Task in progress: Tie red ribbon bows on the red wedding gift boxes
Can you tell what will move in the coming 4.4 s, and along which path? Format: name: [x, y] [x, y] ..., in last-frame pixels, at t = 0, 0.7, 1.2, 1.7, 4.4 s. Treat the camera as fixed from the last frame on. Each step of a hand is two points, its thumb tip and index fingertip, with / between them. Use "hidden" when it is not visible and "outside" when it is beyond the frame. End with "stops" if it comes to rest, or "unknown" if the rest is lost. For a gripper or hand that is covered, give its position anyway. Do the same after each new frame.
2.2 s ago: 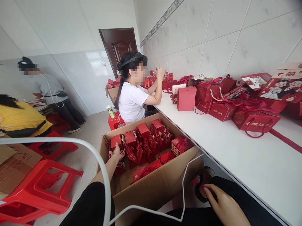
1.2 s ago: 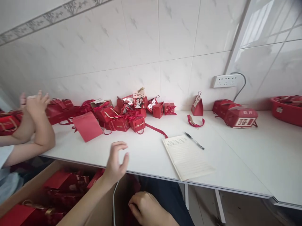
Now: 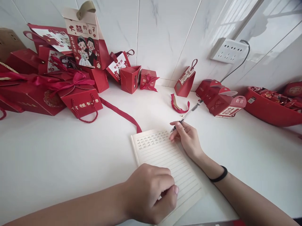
black and clear pen: [186, 116] [194, 132] [195, 131] [196, 131] [181, 142]
left hand: [173, 189]/[159, 198] [175, 185]/[162, 193] [175, 184]/[161, 192] [175, 185]/[161, 193] [168, 162]/[172, 151]
right hand: [175, 122]/[171, 126] [169, 132]/[179, 139] [170, 132]/[179, 139] [172, 132]/[181, 138] [150, 75]/[152, 82]

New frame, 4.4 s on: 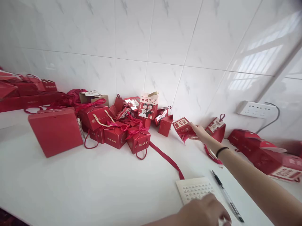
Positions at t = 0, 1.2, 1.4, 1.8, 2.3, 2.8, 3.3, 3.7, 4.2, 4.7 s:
red gift box with ribbon bow: [184, 129] [215, 174] [215, 174] [217, 174] [221, 176] [226, 176] [217, 167] [220, 167] [223, 168] [223, 170]
left hand: [226, 225]/[227, 209] [202, 171]/[202, 160] [203, 177]/[201, 160] [203, 174]/[197, 153] [209, 185]/[195, 152] [208, 181]/[193, 152] [200, 161]/[192, 149] [215, 168]/[199, 148] [215, 168]/[202, 155] [213, 166]/[201, 155]
right hand: [190, 125]/[189, 129] [223, 169]/[223, 175] [225, 171]/[225, 174] [230, 180]/[223, 168] [231, 164]/[230, 177] [238, 189]/[241, 193] [206, 183]/[201, 180] [210, 186]/[205, 187] [212, 185]/[207, 187] [213, 190]/[210, 193]

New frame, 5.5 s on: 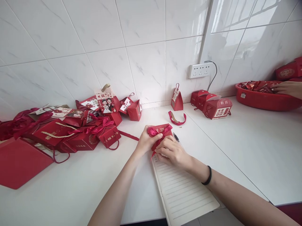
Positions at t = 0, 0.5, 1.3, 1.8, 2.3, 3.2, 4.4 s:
left hand: [162, 133]/[155, 129] [161, 133]/[155, 130] [161, 131]/[155, 129] [161, 132]/[149, 120] [151, 130]/[148, 130] [148, 130]/[148, 133] [162, 141]/[164, 141]
right hand: [158, 151]/[157, 154] [156, 152]/[154, 156] [170, 142]/[182, 144] [166, 130]/[174, 134] [165, 132]/[173, 136] [167, 130]/[172, 135] [164, 140]/[172, 118]

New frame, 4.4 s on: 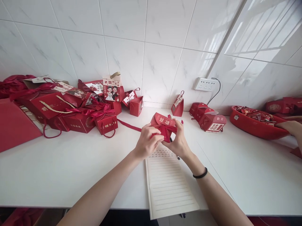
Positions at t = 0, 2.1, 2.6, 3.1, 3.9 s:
black and clear pen: [178, 157] hidden [187, 126] [197, 141] [195, 150]
red gift box with ribbon bow: [163, 127] outside hidden hidden hidden

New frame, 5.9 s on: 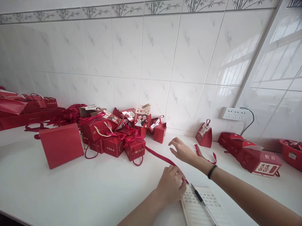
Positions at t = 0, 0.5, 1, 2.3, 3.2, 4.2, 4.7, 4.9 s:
red gift box with window and cartoon couple: [160, 132] [161, 133] [172, 141] [172, 156] [180, 186] [181, 190] stops
left hand: [182, 182]/[185, 181] [182, 183]/[183, 183] [178, 178]/[182, 178] [193, 184]/[198, 168] [188, 174]/[186, 168] [185, 172]/[197, 165] [184, 171]/[198, 164] [184, 170]/[196, 163]
right hand: [172, 148]/[168, 146] [162, 129]/[163, 132] [176, 137]/[176, 138] [185, 184]/[178, 168] [200, 176]/[194, 164] [194, 175]/[193, 174] [194, 173]/[193, 174] [193, 172]/[190, 172]

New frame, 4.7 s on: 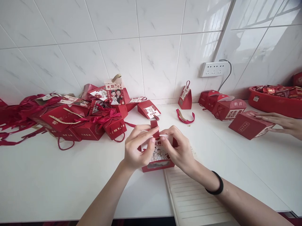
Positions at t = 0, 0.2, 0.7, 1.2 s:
red gift box with window and cartoon couple: [157, 153] [157, 152] [157, 154] [148, 149]
left hand: [152, 137]/[161, 128] [152, 136]/[160, 127] [150, 135]/[157, 123] [142, 151]/[143, 146]
right hand: [163, 136]/[161, 138] [162, 135]/[159, 137] [162, 132]/[157, 135] [180, 138]/[190, 143]

